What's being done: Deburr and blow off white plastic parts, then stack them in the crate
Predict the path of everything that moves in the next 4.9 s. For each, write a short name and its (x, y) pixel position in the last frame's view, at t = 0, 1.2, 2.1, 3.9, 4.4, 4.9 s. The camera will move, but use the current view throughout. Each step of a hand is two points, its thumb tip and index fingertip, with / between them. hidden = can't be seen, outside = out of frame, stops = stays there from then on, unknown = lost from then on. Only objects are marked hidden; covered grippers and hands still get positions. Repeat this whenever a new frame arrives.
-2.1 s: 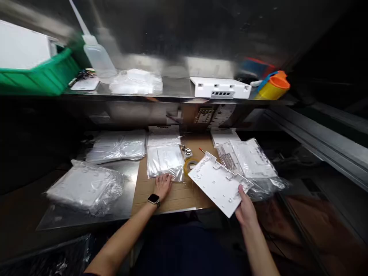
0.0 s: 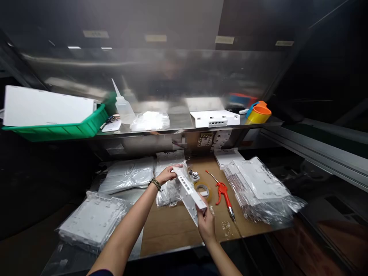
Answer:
white plastic housing panel: (189, 192) (207, 194) hidden hidden hidden (94, 222)
clear plastic bag: (170, 186) (219, 208) hidden hidden hidden (100, 225)
white plastic housing panel: hidden hidden hidden hidden (320, 165) (238, 195)
left hand: (180, 174)/(180, 170) (194, 218)/(195, 215) (148, 214)/(158, 207) unknown
right hand: (199, 207)/(198, 197) (241, 195)/(233, 192) unknown

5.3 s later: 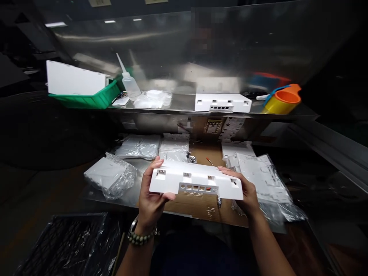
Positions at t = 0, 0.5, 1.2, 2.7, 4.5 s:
white plastic housing panel: (195, 180) (183, 179) (183, 174) (142, 188) hidden
small white deburring pad: hidden hidden hidden (195, 175) (145, 198)
left hand: (176, 195)/(161, 165) (146, 168)/(158, 161) (153, 169)/(158, 164) (117, 188)/(128, 179) unknown
right hand: (226, 184)/(223, 173) (225, 180)/(223, 168) (221, 186)/(219, 178) (192, 174)/(194, 171) (145, 201)/(142, 198)

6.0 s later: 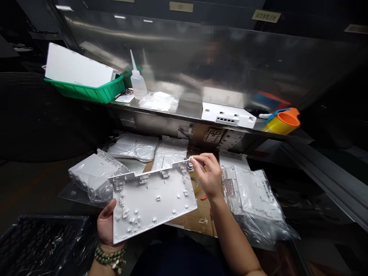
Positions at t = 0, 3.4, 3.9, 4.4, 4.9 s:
white plastic housing panel: (153, 201) (75, 262) (158, 215) (207, 213) (212, 220)
red air blow gun: hidden (199, 210) (209, 187) stops
small white deburring pad: (191, 159) (192, 182) stops
left hand: (117, 200)/(123, 183) outside/(81, 264) (144, 217)/(145, 210) (170, 187)/(169, 184) (173, 173)/(172, 173)
right hand: (193, 160)/(191, 159) (196, 208)/(192, 219) (200, 198)/(198, 198) (230, 230)/(224, 224) (233, 247)/(230, 236)

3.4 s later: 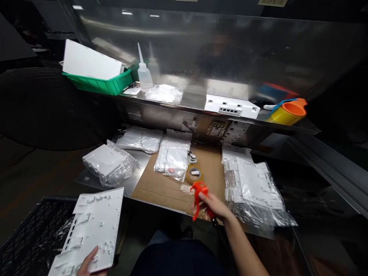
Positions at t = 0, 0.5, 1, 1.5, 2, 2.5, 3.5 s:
white plastic housing panel: (92, 232) (163, 198) (208, 199) (212, 203) (181, 184) (181, 183) (178, 170)
red air blow gun: (201, 195) (215, 176) stops
left hand: (100, 245)/(97, 235) (150, 198)/(151, 193) (174, 176)/(173, 173) (177, 164)/(176, 164) (179, 166)/(179, 164) (179, 164)/(179, 162) (173, 152)/(185, 148)
right hand: (198, 192)/(194, 203) (202, 186)/(200, 186) (230, 213)/(225, 210) (232, 226)/(229, 219) (184, 195)/(185, 186) (184, 196)/(186, 188) (181, 188)/(184, 178)

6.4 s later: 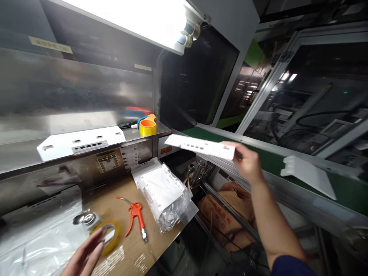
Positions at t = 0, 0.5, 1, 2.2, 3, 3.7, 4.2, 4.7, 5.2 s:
white plastic housing panel: (200, 147) (66, 265) outside outside outside outside outside outside outside
small white deburring pad: (109, 235) hidden hidden (101, 235) outside (78, 247) (102, 221) (116, 213) (128, 211)
right hand: (227, 152)/(223, 143) (139, 220)/(131, 213) (119, 237)/(113, 228) (85, 236)/(90, 232) outside (81, 232)/(81, 230) (79, 235)/(79, 235) (93, 220)/(93, 226) (105, 219)/(101, 223)

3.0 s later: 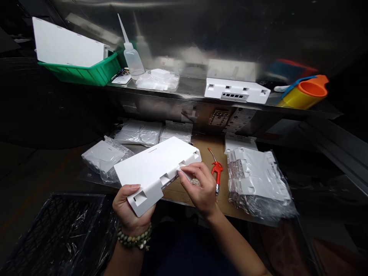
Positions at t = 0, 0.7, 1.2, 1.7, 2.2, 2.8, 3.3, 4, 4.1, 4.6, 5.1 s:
white plastic housing panel: (158, 172) (169, 171) (172, 173) (182, 172) (188, 175) (171, 159) (168, 160) (156, 162) (157, 163) (158, 176) (170, 183)
small white deburring pad: (180, 169) (201, 163) (214, 159) (226, 161) (238, 169) (200, 179) (163, 187) (205, 162) (204, 165) (210, 150) (206, 148)
left hand: (137, 182)/(129, 163) (91, 188)/(139, 160) (126, 169)/(143, 162) (159, 183)/(161, 176) (127, 172)/(146, 163) (148, 154)/(160, 145) (153, 154)/(162, 143) (124, 163)/(127, 150) (125, 163)/(128, 151) (126, 176)/(129, 154) (140, 183)/(149, 159)
right hand: (184, 172)/(181, 168) (211, 157)/(207, 155) (216, 160)/(211, 158) (228, 158)/(221, 160) (239, 164)/(232, 164) (189, 178)/(185, 168) (164, 192)/(159, 190) (210, 166)/(207, 163) (208, 166)/(205, 163) (215, 152)/(213, 151) (211, 149)/(208, 148)

